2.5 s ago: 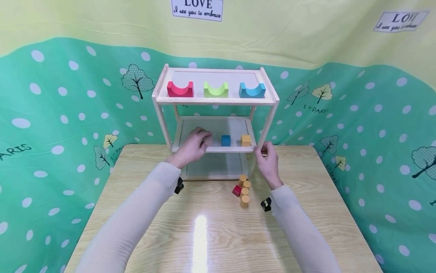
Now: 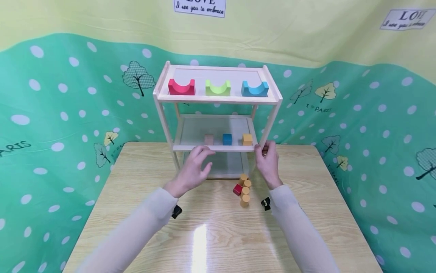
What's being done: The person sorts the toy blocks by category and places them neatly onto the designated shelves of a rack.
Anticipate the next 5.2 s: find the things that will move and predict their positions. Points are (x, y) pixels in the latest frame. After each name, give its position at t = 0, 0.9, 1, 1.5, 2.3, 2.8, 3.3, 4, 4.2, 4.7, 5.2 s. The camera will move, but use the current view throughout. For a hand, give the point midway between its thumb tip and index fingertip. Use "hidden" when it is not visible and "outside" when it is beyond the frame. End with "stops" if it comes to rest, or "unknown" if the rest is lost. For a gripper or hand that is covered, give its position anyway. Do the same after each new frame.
left hand: (210, 159) (219, 178) (221, 180) (226, 186) (229, 190) (233, 193) (235, 193) (238, 192) (238, 192) (235, 194) (231, 193)

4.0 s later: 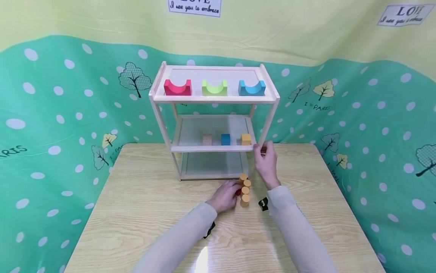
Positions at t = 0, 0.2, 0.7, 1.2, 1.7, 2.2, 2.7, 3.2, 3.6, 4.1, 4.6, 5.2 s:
red cube: (238, 192) (238, 192) (236, 193) (234, 193) (234, 193) (233, 194) (229, 193) (219, 190) (213, 189) (207, 186) (200, 182) (193, 173)
left hand: (238, 192) (237, 192) (234, 194) (231, 193) (232, 194) (231, 195) (226, 193) (218, 190) (211, 189) (205, 187) (198, 183) (191, 173)

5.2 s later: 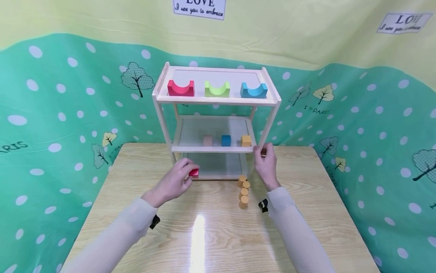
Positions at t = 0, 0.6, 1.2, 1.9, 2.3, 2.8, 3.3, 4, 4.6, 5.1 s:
red cube: (194, 173) (191, 161) (192, 147) (193, 141) stops
left hand: (192, 173) (188, 162) (189, 146) (189, 139) (189, 138) (189, 138) (189, 138) (185, 142) (191, 159) (197, 169)

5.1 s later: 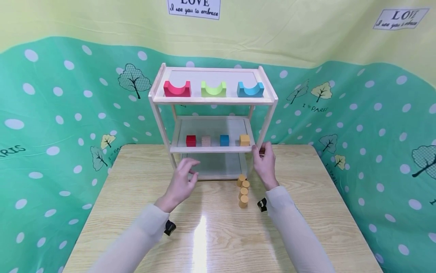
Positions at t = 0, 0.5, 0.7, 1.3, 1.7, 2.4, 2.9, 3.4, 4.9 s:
left hand: (195, 170) (204, 178) (208, 182) (222, 195) (229, 201) (242, 209) (244, 208) (244, 204) (247, 200)

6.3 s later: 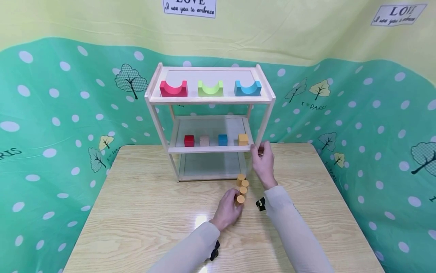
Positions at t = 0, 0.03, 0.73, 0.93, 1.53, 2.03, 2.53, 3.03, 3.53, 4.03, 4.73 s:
orange wooden cylinder: (240, 200) (240, 200) (238, 200) (237, 199) (233, 195) (229, 179) (231, 170) (233, 167) stops
left hand: (239, 202) (239, 202) (236, 201) (236, 201) (232, 196) (229, 179) (230, 170) (232, 166) (230, 165) stops

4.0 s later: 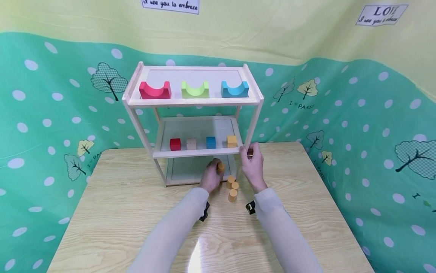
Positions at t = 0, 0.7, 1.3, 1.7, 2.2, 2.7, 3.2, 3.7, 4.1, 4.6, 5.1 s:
left hand: (219, 167) (217, 169) (210, 173) (204, 178) (193, 183) (184, 185) (169, 181) (155, 172) (147, 166) (146, 157) (148, 153)

